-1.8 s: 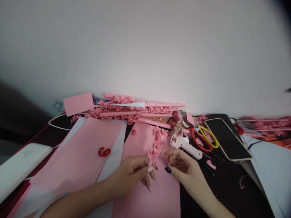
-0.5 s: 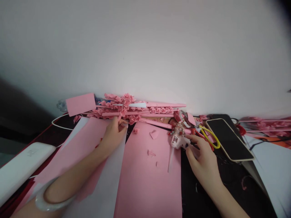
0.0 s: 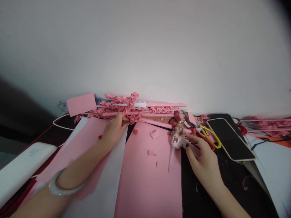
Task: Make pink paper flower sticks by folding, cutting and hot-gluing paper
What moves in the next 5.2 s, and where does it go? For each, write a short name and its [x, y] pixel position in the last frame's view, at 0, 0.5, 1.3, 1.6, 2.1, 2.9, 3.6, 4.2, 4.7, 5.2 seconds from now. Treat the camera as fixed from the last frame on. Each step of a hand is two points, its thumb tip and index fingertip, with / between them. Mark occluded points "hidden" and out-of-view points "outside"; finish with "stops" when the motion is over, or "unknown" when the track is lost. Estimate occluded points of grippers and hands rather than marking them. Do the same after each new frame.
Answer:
pink paper flower stick: [130, 105] [135, 111] [138, 122] [147, 130] [152, 137] stops
hot glue gun: [181, 140] [180, 139] [186, 139] [192, 142] [183, 158] stops
left hand: [128, 124]/[126, 121] [129, 126]/[126, 125] [141, 134]/[138, 145] [150, 147]/[154, 149] [158, 157]/[156, 167] [158, 159]/[156, 169] stops
right hand: [189, 146]/[187, 137] [190, 146]/[188, 136] [189, 147]/[189, 135] [186, 147]/[185, 142] [176, 163]/[181, 169] [177, 163]/[184, 169] [177, 164]/[183, 168] [177, 165]/[186, 170] [178, 164]/[185, 169] [178, 163]/[184, 168]

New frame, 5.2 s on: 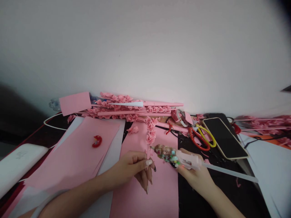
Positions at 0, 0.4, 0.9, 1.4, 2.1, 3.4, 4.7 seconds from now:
pink paper flower stick: [150, 138] [149, 136] [126, 118] [115, 109] [130, 108] [140, 116] [108, 105]
hot glue gun: [179, 158] [183, 152] [178, 138] [177, 139] [177, 140] [179, 141] [179, 141]
small pink paper flower: [130, 131] [130, 131] [130, 131] [130, 131] [130, 130] [130, 135] [131, 141]
left hand: [155, 161]/[152, 172] [153, 158]/[150, 170] [133, 132]/[133, 140] [123, 128]/[120, 133] [134, 129]/[132, 126] [135, 137]/[133, 133] [127, 126]/[124, 123]
right hand: [174, 163]/[181, 168] [179, 154]/[179, 153] [185, 148]/[186, 133] [186, 148]/[184, 133] [187, 148]/[183, 136] [186, 149]/[180, 139] [184, 151]/[179, 141]

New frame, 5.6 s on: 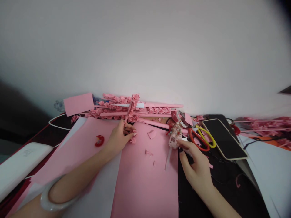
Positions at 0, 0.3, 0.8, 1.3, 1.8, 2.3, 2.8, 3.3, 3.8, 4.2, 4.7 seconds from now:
pink paper flower stick: [131, 110] [127, 110] [147, 126] [151, 127] [154, 128] [149, 127] [153, 128] [150, 127] [148, 127] [149, 129] [153, 139]
small pink paper flower: [135, 132] [143, 138] [156, 161] [155, 162] [155, 163] [157, 160] [157, 160] [158, 162] [158, 161] [167, 158] [169, 155]
left hand: [135, 131]/[129, 128] [142, 137]/[132, 135] [156, 157]/[150, 154] [155, 156]/[148, 156] [156, 159]/[150, 160] [157, 160]/[151, 156] [157, 164]/[153, 156] [159, 162]/[147, 157] [154, 153]/[151, 155] [150, 147]/[158, 158] [158, 159]/[156, 169]
right hand: [182, 152]/[177, 143] [178, 158]/[173, 149] [165, 164]/[161, 164] [163, 166]/[158, 164] [163, 165]/[158, 166] [164, 166]/[160, 162] [165, 167]/[161, 165] [165, 167]/[161, 166] [166, 165]/[162, 165] [173, 161]/[171, 161] [173, 157]/[174, 155]

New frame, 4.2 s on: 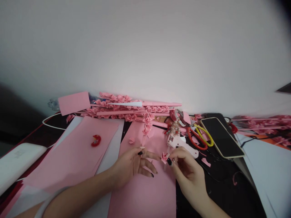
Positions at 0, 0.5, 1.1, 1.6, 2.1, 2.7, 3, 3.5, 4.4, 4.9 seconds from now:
pink paper flower stick: [147, 128] [151, 139] [156, 147] [155, 147] [156, 148] [158, 149] stops
small pink paper flower: [165, 157] [167, 155] [161, 159] [161, 160] [159, 162] [159, 162] [159, 162] [160, 162] [159, 161] [159, 160]
left hand: [147, 146]/[156, 158] [155, 159]/[154, 169] [161, 171]/[161, 185] [161, 170]/[161, 185] [160, 169]/[160, 181] [161, 170]/[159, 182] [161, 170]/[162, 181] [162, 172]/[163, 183] [163, 171]/[159, 182] [163, 172]/[160, 182]
right hand: [171, 160]/[169, 160] [171, 156]/[172, 155] [165, 159]/[164, 157] [165, 161]/[164, 159] [167, 165]/[163, 164] [165, 167]/[161, 164] [168, 167]/[160, 164] [168, 166]/[162, 164] [165, 165]/[161, 164] [163, 166]/[161, 165]

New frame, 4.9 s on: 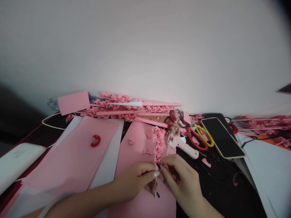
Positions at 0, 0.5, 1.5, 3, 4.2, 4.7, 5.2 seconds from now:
pink paper flower stick: [158, 150] [160, 149] [154, 135] [117, 133] stops
small pink paper flower: [159, 160] [159, 159] [145, 138] [112, 129] stops
left hand: [163, 172]/[160, 183] [160, 170]/[161, 180] [138, 142]/[134, 149] [104, 128]/[95, 135] [104, 125]/[99, 130] unknown
right hand: [163, 166]/[161, 166] [166, 166]/[163, 163] [183, 150]/[181, 145] [201, 145]/[193, 142] [223, 143]/[212, 138] [218, 143]/[208, 138] [186, 150]/[183, 137]

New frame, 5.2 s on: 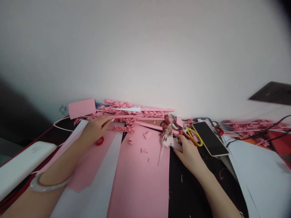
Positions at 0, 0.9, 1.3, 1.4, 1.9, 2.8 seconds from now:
hot glue gun: [170, 140] [188, 134] [193, 136] [193, 136] [191, 135] [176, 144]
left hand: [111, 121]/[114, 120] [112, 121]/[115, 121] [111, 120]/[114, 120] [110, 120]/[113, 119] [111, 120]/[114, 120] [115, 136]/[117, 135]
right hand: [177, 148]/[175, 137] [196, 141]/[193, 130] [202, 144]/[199, 133] [202, 144]/[199, 133] [200, 143]/[197, 133] [186, 148]/[182, 137]

